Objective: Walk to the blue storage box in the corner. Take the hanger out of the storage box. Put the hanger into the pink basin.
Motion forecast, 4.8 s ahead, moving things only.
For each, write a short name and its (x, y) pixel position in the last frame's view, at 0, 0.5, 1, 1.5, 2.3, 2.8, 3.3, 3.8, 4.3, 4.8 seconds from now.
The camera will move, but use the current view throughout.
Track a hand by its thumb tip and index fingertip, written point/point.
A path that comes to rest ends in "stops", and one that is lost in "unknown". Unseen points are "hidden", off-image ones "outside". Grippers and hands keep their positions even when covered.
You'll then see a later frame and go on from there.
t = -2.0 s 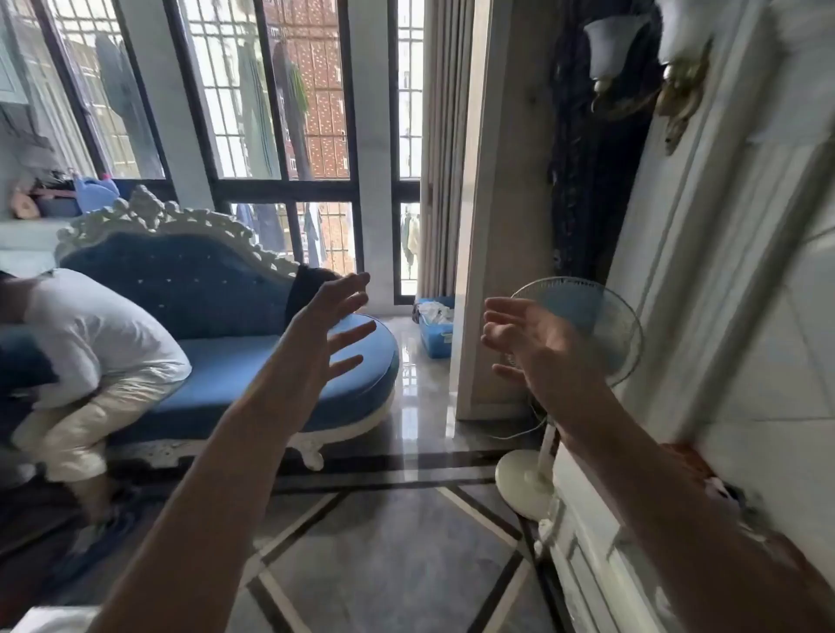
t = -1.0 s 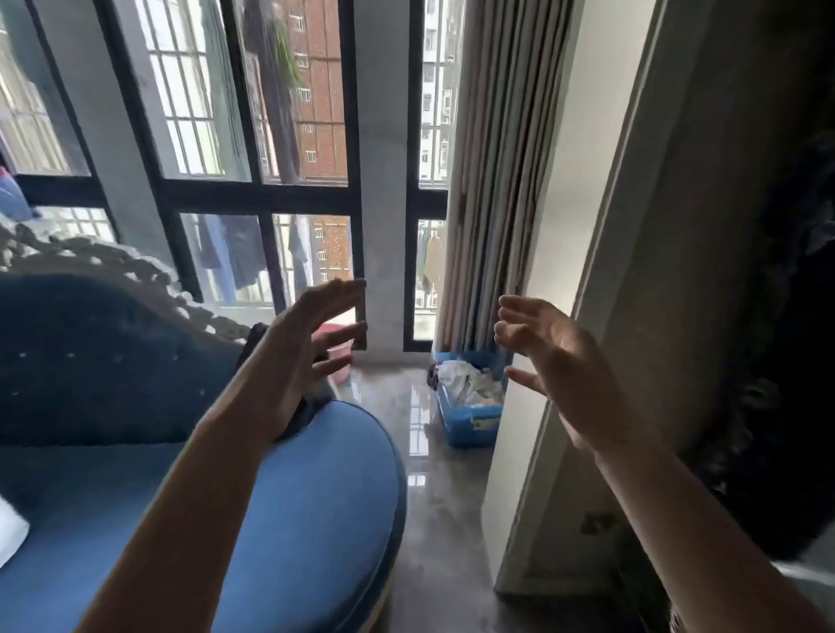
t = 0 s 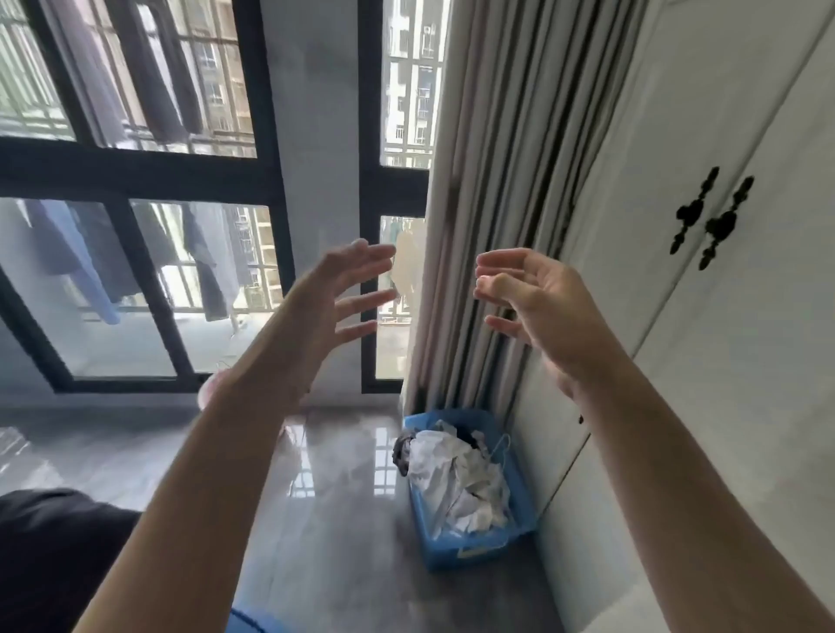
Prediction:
light blue wire hanger: (497, 459) (497, 459) (497, 459) (497, 459) (483, 478) (502, 459) (500, 321) (403, 186) (272, 154) (205, 232)
left hand: (364, 249)/(402, 247) (467, 206)/(487, 211) (533, 207)/(552, 213) (516, 315)/(533, 321) (473, 473)/(504, 484) (489, 448)/(513, 444) (478, 313)/(497, 299) (395, 162)/(395, 170) (258, 132)/(254, 144) (203, 217)/(205, 222)
right hand: (484, 279)/(477, 265) (495, 231)/(496, 223) (540, 228)/(546, 225) (531, 335)/(551, 339) (459, 483)/(484, 511) (483, 476)/(495, 478) (488, 342)/(504, 332) (409, 174)/(414, 185) (281, 145)/(288, 155) (218, 233)/(224, 241)

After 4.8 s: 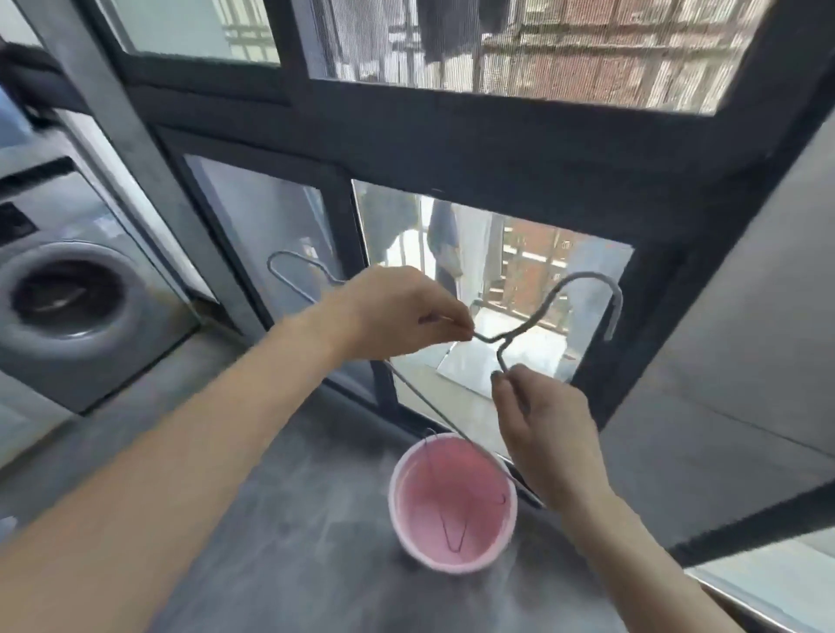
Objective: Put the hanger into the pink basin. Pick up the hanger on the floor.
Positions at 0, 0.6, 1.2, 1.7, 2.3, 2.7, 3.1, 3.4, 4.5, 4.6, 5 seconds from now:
light blue wire hanger: (463, 365) (409, 449) (395, 483) (368, 454) (358, 447) (309, 456) (221, 458) (157, 465) (54, 454) (56, 463) (108, 509)
purple wire hanger: (457, 499) (457, 499) (454, 495) (453, 462) (367, 452) (313, 461) (233, 463) (173, 468) (69, 456) (73, 466) (124, 514)
left hand: (472, 330)/(473, 333) (412, 437)/(410, 437) (396, 474)/(395, 476) (365, 445)/(366, 451) (351, 458)/(355, 468) (300, 466)/(307, 475) (217, 468)/(222, 481) (152, 467)/(167, 475) (26, 461)/(25, 472) (31, 470)/(31, 481) (95, 525)/(99, 531)
right hand: (498, 376)/(510, 416) (463, 453)/(451, 459) (492, 496)/(488, 496) (449, 454)/(447, 460) (376, 421)/(379, 428) (315, 407)/(313, 406) (182, 458)/(199, 421) (125, 443)/(128, 436) (92, 428)/(84, 423) (87, 435)/(92, 432) (120, 482)/(125, 480)

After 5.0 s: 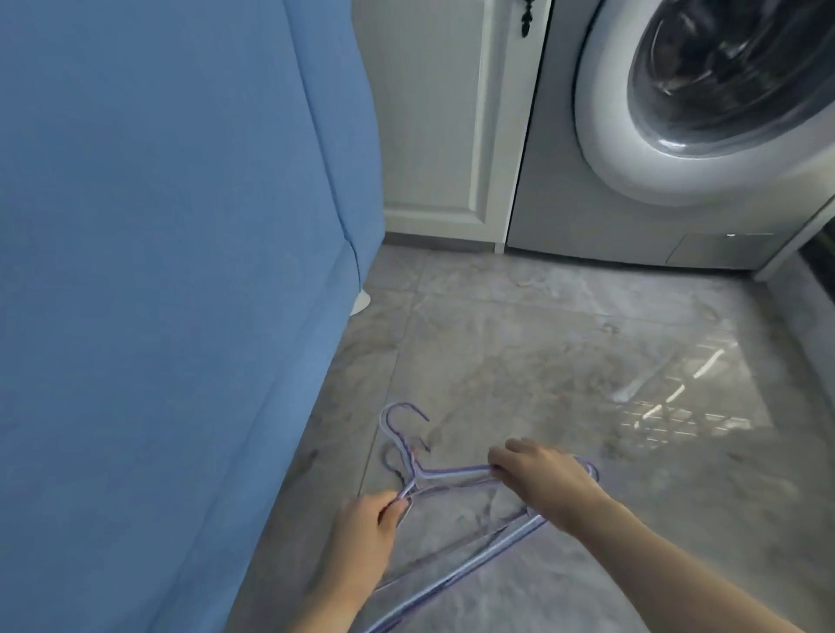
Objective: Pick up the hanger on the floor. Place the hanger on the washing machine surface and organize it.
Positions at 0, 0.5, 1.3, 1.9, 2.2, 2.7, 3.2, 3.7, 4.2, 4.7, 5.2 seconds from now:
light blue wire hanger: (437, 506) (434, 507) (422, 517) (474, 297) outside hidden hidden hidden outside outside outside
purple wire hanger: (438, 508) (435, 507) (423, 518) (476, 299) outside hidden hidden hidden outside outside outside
pair of purple wire hangers: (431, 525) (434, 515) (425, 523) (478, 304) outside hidden hidden hidden outside outside outside
left hand: (399, 498)/(394, 521) (413, 515)/(403, 519) (396, 512)/(397, 503) (429, 272)/(429, 266) outside unknown
right hand: (490, 465)/(497, 462) (487, 491)/(492, 484) (453, 485)/(456, 475) (512, 272)/(532, 272) outside unknown

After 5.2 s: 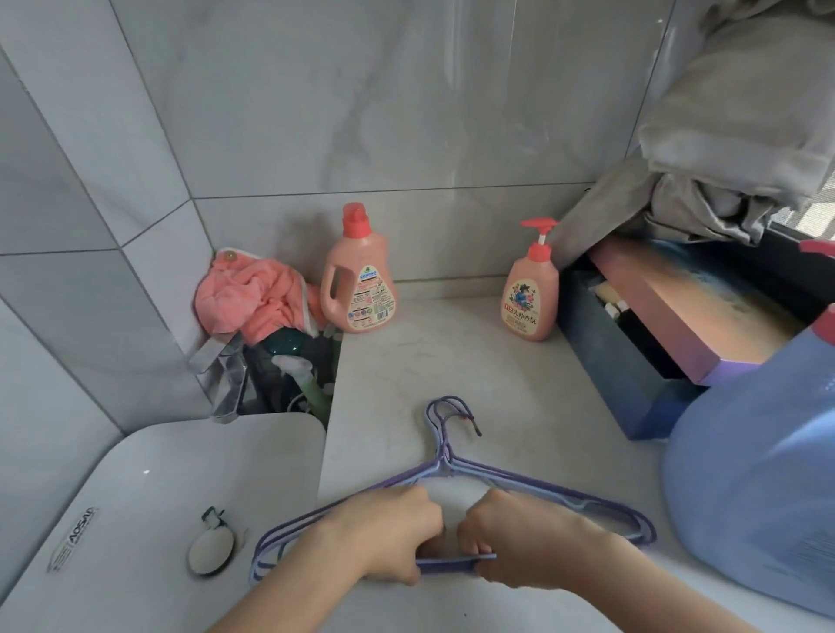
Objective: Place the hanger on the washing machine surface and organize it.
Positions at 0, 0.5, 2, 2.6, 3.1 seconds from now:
light blue wire hanger: (446, 506) (446, 463) (443, 457) (445, 427) (445, 415)
purple wire hanger: (449, 504) (449, 460) (446, 460) (448, 431) (448, 418)
pair of purple wire hangers: (450, 509) (450, 465) (447, 465) (450, 435) (450, 421)
left hand: (409, 556)/(414, 544) (405, 505)/(409, 498) (373, 444)/(365, 454) (377, 417)/(374, 427) (382, 402)/(386, 406)
right hand: (476, 555)/(465, 548) (487, 511)/(486, 496) (539, 451)/(539, 453) (530, 414)/(528, 415) (531, 403)/(531, 409)

